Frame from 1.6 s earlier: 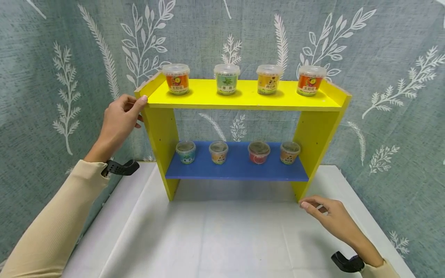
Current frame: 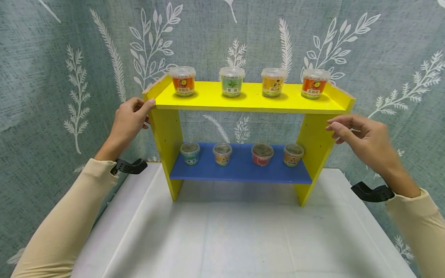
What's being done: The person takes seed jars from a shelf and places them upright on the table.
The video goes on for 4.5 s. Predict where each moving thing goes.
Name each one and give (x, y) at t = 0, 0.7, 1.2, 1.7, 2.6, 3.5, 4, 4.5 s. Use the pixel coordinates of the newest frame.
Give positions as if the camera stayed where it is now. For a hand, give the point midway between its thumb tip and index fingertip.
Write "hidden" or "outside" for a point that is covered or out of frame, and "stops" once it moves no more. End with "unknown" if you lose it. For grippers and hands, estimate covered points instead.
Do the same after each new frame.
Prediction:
seed jar with red label: (314, 83) (314, 83) (314, 83) (314, 83) (314, 84) (323, 80) (325, 86) (333, 97)
right hand: (325, 126) (326, 87) (325, 74) (317, 72) (310, 75) (320, 73) (323, 78) (329, 90)

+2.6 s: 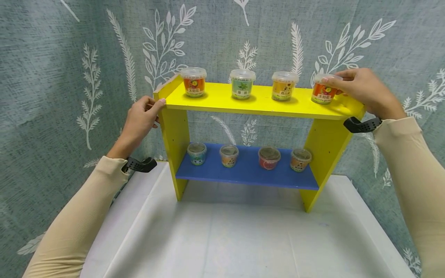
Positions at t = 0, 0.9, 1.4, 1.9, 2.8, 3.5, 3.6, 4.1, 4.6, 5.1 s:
seed jar with red label: (325, 89) (335, 85) (338, 91) (346, 103) (347, 132) (334, 162) (332, 166) (327, 180) (320, 195) (316, 206)
right hand: (322, 80) (333, 77) (335, 83) (342, 95) (345, 125) (331, 156) (329, 160) (323, 175) (315, 190) (310, 202)

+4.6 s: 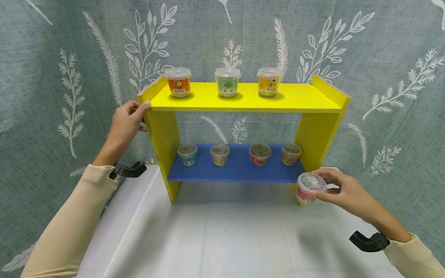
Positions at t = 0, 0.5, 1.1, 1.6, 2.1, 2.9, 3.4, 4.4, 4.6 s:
seed jar with red label: (309, 188) (306, 200) (306, 210) (305, 216) (303, 217) stops
right hand: (305, 184) (301, 196) (301, 205) (300, 210) (298, 211) (297, 212) (304, 200) (314, 164) (313, 158)

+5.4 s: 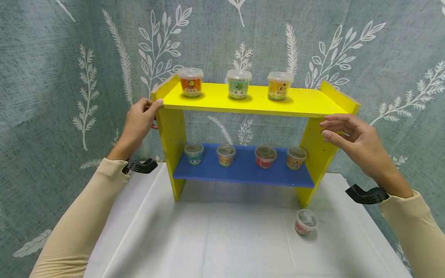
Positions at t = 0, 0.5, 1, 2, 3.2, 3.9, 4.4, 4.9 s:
seed jar with yellow label: (280, 86) (280, 86) (280, 86) (280, 86) (279, 86) (286, 86) (291, 89) (295, 94)
right hand: (317, 129) (311, 110) (304, 94) (285, 77) (275, 76) (281, 77) (287, 81) (291, 87)

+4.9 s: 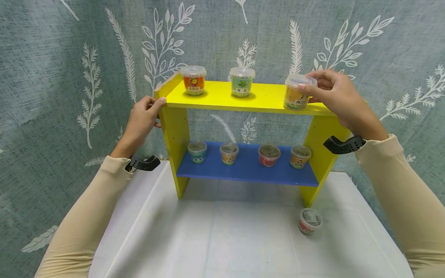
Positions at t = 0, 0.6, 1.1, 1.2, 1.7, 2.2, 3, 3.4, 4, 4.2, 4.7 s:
seed jar with yellow label: (299, 92) (306, 96) (310, 108) (310, 110) (307, 128) (299, 147) (293, 172) (290, 182) (289, 192) (288, 196) (285, 204)
right hand: (295, 84) (303, 90) (309, 101) (310, 104) (306, 122) (297, 139) (290, 168) (286, 178) (284, 187) (283, 192) (279, 200)

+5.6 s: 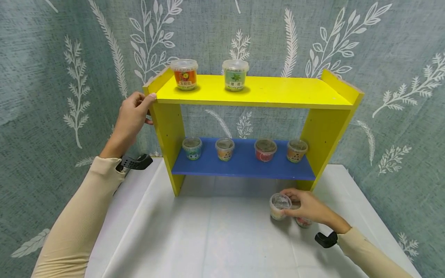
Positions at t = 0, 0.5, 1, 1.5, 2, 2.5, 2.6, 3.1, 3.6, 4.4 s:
right hand: (274, 202) (274, 205) (275, 208) (275, 206) (279, 185) (279, 163) (277, 160) (265, 147) (250, 129) (235, 94)

